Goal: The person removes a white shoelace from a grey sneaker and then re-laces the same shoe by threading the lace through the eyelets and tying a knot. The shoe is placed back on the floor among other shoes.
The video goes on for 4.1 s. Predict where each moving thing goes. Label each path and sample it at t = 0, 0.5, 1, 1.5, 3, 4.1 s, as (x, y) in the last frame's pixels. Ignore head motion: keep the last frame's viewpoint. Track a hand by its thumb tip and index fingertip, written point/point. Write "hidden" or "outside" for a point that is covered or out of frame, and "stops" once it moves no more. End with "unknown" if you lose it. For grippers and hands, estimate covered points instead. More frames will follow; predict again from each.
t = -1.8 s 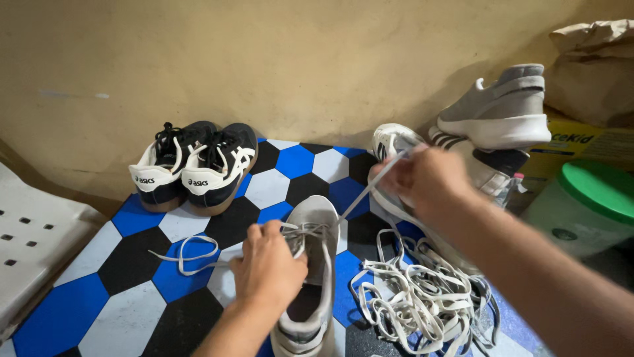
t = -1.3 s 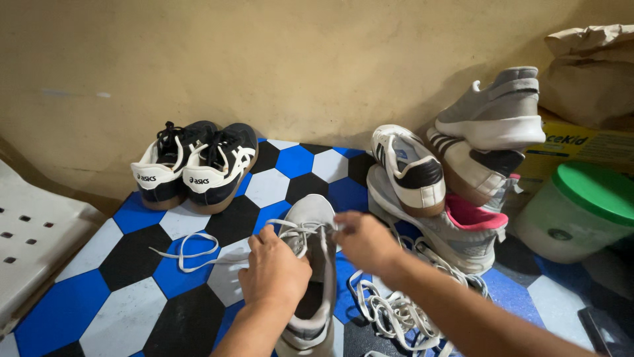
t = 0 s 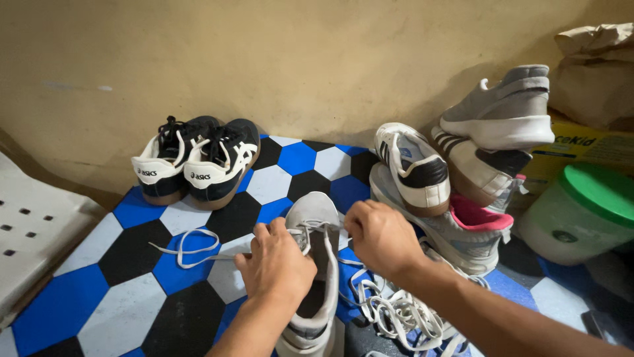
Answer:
white shoelace: (313, 227) (332, 226) (327, 225) (325, 224) (373, 175) (379, 144)
left hand: (307, 260)/(278, 227) (316, 235)/(319, 230) (312, 230)/(318, 219) (314, 230)/(311, 222) (362, 203)/(363, 208) (365, 120)/(378, 126)
right hand: (350, 225)/(351, 228) (338, 226)/(342, 229) (332, 229)/(340, 230) (348, 242)/(347, 235) (413, 102)/(398, 93) (395, 152)/(392, 147)

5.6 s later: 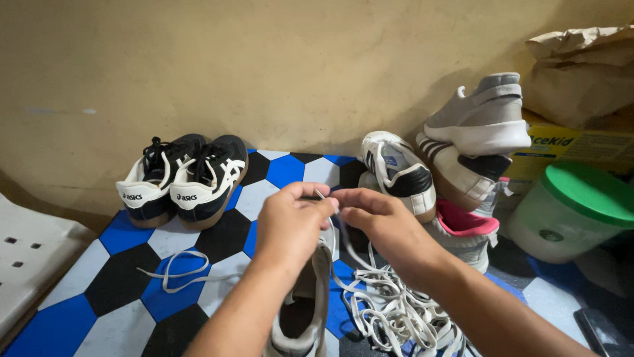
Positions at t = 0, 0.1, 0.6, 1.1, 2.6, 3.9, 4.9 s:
white shoelace: (330, 206) (332, 203) (330, 203) (324, 209) (319, 224) (303, 242) (300, 243)
left hand: (334, 199)/(330, 198) (335, 200)/(330, 199) (333, 196)/(328, 203) (321, 207)/(320, 210) (309, 218)/(306, 219) (289, 278)/(285, 272) (282, 253)/(284, 251)
right hand: (345, 214)/(332, 201) (338, 206)/(323, 201) (334, 204)/(328, 209) (328, 209)/(329, 220) (325, 224)/(325, 230) (313, 236)/(314, 235) (309, 255)/(313, 257)

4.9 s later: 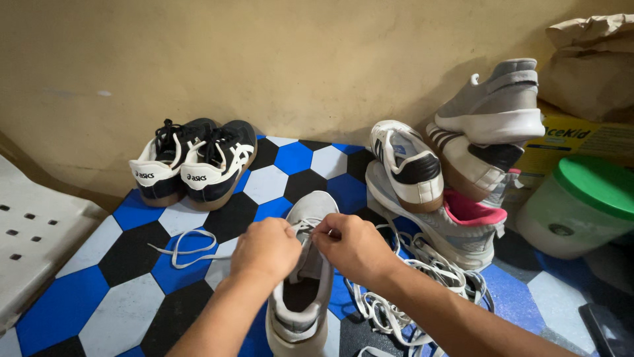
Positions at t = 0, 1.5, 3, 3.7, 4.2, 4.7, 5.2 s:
white shoelace: (307, 228) (295, 230) (265, 229) (298, 232) (291, 228) (271, 215) (272, 198)
left hand: (289, 237)/(291, 236) (276, 228)/(279, 232) (185, 233)/(185, 228) (282, 234)/(275, 233) (274, 234)/(278, 236) (223, 186)/(228, 184) (216, 154)/(204, 149)
right hand: (316, 239)/(320, 242) (305, 245)/(311, 219) (332, 247)/(342, 240) (324, 246)/(334, 241) (323, 220)/(330, 230) (379, 279)/(375, 267) (350, 233)/(343, 231)

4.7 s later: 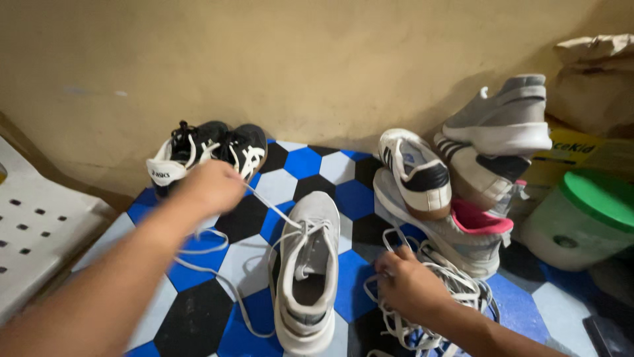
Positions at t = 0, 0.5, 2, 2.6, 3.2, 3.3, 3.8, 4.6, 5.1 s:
white shoelace: (280, 214) (282, 197) (296, 229) (305, 225) (325, 179) (326, 189) (299, 203) (330, 193) (307, 193)
left hand: (235, 184)/(239, 182) (231, 152)/(218, 146) (283, 226)/(292, 239) (299, 215)/(302, 226) (339, 151)/(338, 172) (342, 174)/(336, 198) (277, 191)/(272, 210) (326, 183)/(322, 203) (228, 164)/(229, 178)
right hand: (384, 281)/(381, 269) (359, 233)/(351, 232) (341, 217)/(336, 219) (350, 218)/(343, 224) (348, 171)/(320, 196) (348, 155)/(329, 177) (394, 179)/(388, 184) (337, 197)/(321, 195) (397, 223)/(388, 233)

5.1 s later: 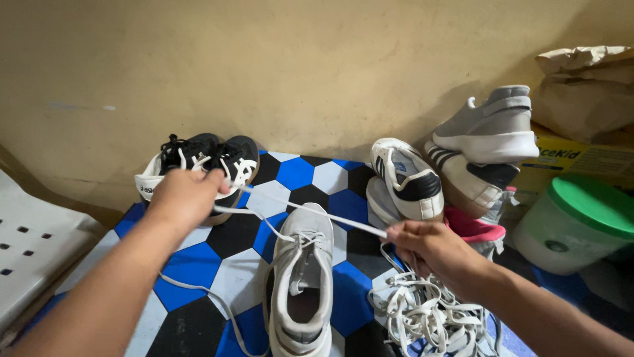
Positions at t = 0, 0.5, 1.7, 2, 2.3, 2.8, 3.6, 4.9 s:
light grey sneaker: (301, 282) (301, 282) (315, 288) (320, 289) (318, 293) (314, 283) (312, 283) (309, 280)
white shoelace: (302, 207) (323, 194) (322, 240) (329, 242) (327, 247) (317, 238) stops
left hand: (223, 180)/(223, 194) (318, 200)/(325, 199) (317, 247)/(315, 248) (322, 248)/(321, 249) (321, 247)/(318, 249) (318, 257)/(306, 234) (309, 258)/(278, 229) (306, 247)/(304, 236)
right hand: (393, 234)/(386, 245) (330, 189)/(330, 200) (338, 255)/(331, 248) (343, 257)/(333, 249) (339, 248)/(328, 254) (349, 238)/(345, 242) (334, 245)/(331, 240) (335, 244)/(330, 239)

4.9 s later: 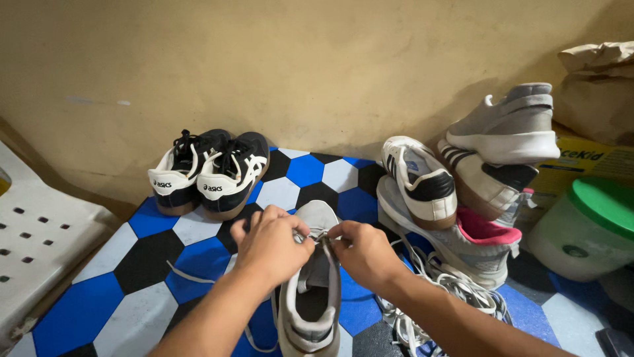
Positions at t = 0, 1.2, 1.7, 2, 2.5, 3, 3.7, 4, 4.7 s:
white shoelace: (319, 235) (318, 238) (322, 237) (320, 237) (319, 237) (316, 239) (321, 237) (342, 245) (340, 247)
left hand: (308, 246)/(306, 235) (302, 227)/(312, 227) (312, 228)/(310, 238) (311, 227)/(300, 238) (300, 236)/(300, 233) (300, 227)/(293, 245) (318, 254)/(294, 232) (309, 247)/(296, 238) (301, 244)/(302, 249)
right hand: (337, 244)/(333, 237) (338, 245)/(336, 244) (339, 247)/(337, 243) (340, 243)/(342, 244) (338, 244)/(340, 247) (343, 245)/(338, 255) (342, 235)/(340, 243) (381, 250)/(383, 262) (391, 235)/(379, 235)

